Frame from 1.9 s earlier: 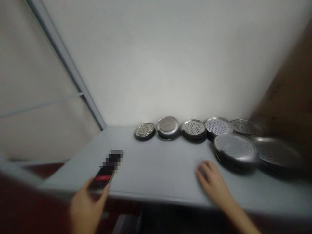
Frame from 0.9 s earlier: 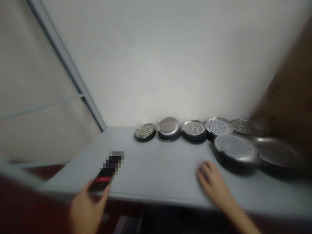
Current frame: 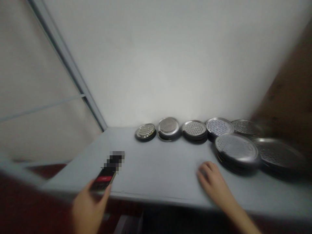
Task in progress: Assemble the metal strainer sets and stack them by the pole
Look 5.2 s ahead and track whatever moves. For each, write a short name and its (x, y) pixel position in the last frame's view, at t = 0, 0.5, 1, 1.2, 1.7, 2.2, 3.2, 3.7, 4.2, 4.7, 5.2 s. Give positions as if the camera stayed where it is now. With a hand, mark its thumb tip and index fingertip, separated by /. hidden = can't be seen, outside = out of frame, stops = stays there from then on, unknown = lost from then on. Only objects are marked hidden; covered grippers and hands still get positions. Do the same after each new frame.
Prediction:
flat perforated metal disc: (146, 131) (146, 131) (146, 131) (146, 131) (145, 131) (145, 132) (157, 157) (180, 156) (181, 157) (179, 156) (169, 155)
perforated metal lid: hidden hidden hidden hidden hidden hidden (156, 165) (180, 161) (183, 160) (182, 160) (173, 158)
round black base: (147, 138) (147, 138) (147, 138) (147, 138) (149, 138) (148, 141) (169, 167) (191, 165) (190, 171) (191, 168) (188, 161)
left hand: (109, 185)/(95, 179) (109, 184)/(95, 179) (108, 169)/(96, 161) (120, 151)/(120, 141) (141, 146)/(146, 139) (143, 148)/(146, 139) (171, 188)/(177, 172) (196, 195)/(206, 177) (178, 167)/(174, 151) (177, 167)/(173, 149) (166, 165)/(163, 150)
right hand: (199, 172)/(199, 173) (199, 172)/(199, 173) (199, 172)/(199, 173) (199, 172)/(199, 174) (198, 174)/(198, 174) (198, 173)/(198, 175) (198, 173)/(198, 173) (200, 172)/(196, 163) (196, 173)/(194, 162) (194, 178)/(192, 167) (192, 176)/(193, 166)

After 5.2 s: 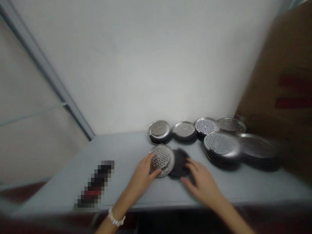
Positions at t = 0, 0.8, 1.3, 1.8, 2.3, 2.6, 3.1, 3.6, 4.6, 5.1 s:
flat perforated metal disc: (161, 159) (151, 158) (149, 156) (149, 156) (149, 157) (145, 159) (138, 168) (141, 170) (171, 180) (170, 182)
perforated metal lid: (163, 162) (154, 161) (152, 160) stops
round black base: (179, 163) (186, 158) (188, 158) stops
left hand: (158, 169)/(155, 155) (148, 168)/(145, 156) (147, 166)/(143, 155) (145, 162)/(141, 154) (142, 162)/(141, 154) (136, 170)/(136, 165) (126, 171)/(124, 164) (133, 167)/(131, 161) (162, 181)/(162, 177) (153, 176)/(154, 171)
right hand: (184, 177)/(184, 167) (189, 172)/(192, 160) (192, 172)/(191, 164) (192, 172)/(190, 163) (192, 172)/(190, 163) (192, 172)/(190, 163) (191, 172)/(191, 165) (192, 171)/(192, 166) (188, 172)/(192, 166) (187, 173)/(189, 167)

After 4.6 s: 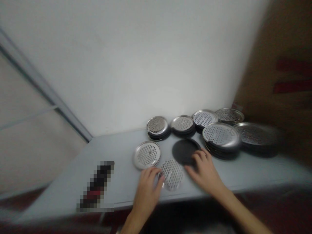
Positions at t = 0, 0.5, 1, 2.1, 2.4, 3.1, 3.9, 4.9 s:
black smartphone: (97, 187) (97, 187) (97, 187) (97, 187) (97, 187) (97, 187) (92, 180) (78, 190)
perforated metal lid: (147, 155) (147, 155) (147, 155) (145, 154) (124, 170) (124, 180) stops
left hand: (162, 177)/(162, 172) (152, 173)/(153, 168) (132, 157)/(131, 153) (133, 153)/(130, 156) (110, 168)/(107, 173) (104, 182)/(105, 180) (105, 174)/(105, 166) (120, 184)/(123, 179)

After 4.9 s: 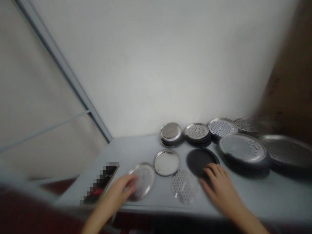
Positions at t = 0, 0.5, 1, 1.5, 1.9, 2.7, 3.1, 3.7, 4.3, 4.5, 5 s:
left hand: (135, 185)/(137, 180) (146, 194)/(144, 197) (146, 196)/(144, 197) (146, 195)/(143, 198) (149, 186)/(147, 191) (140, 192)/(137, 196) (142, 193)/(140, 195) (143, 194)/(143, 198) (145, 193)/(142, 197) (146, 191)/(141, 196) (159, 186)/(160, 189)

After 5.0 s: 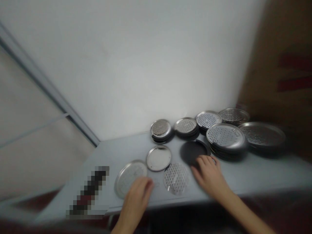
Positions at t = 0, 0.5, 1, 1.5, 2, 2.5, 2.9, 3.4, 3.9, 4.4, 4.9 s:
flat perforated metal disc: (176, 179) (176, 179) (176, 179) (176, 179) (176, 183) (176, 189) (177, 189) (161, 157) (161, 155) (159, 157) (159, 158)
left hand: (152, 183)/(152, 186) (149, 183)/(150, 187) (139, 188)/(140, 188) (168, 185)/(167, 175) (192, 203)/(186, 176) (188, 213)/(187, 182) (187, 212)/(187, 181) (167, 164)/(165, 150) (168, 161)/(162, 145) (156, 169)/(157, 165) (156, 175)/(160, 171)

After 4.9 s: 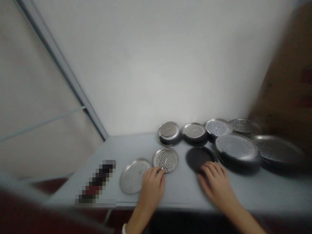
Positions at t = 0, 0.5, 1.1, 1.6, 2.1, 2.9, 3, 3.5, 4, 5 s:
flat perforated metal disc: (166, 159) (169, 169) (174, 172) (174, 176) stops
shallow solid metal plate: (165, 161) (169, 171) (173, 174) (173, 178) stops
right hand: (201, 175)/(200, 170) (201, 174)/(200, 169) (188, 181)/(184, 172) (178, 184)/(175, 171) (178, 182)/(176, 171) (178, 182)/(175, 170) (178, 182)/(175, 170) (177, 183)/(175, 171) (176, 183)/(174, 171) (181, 177)/(177, 164)

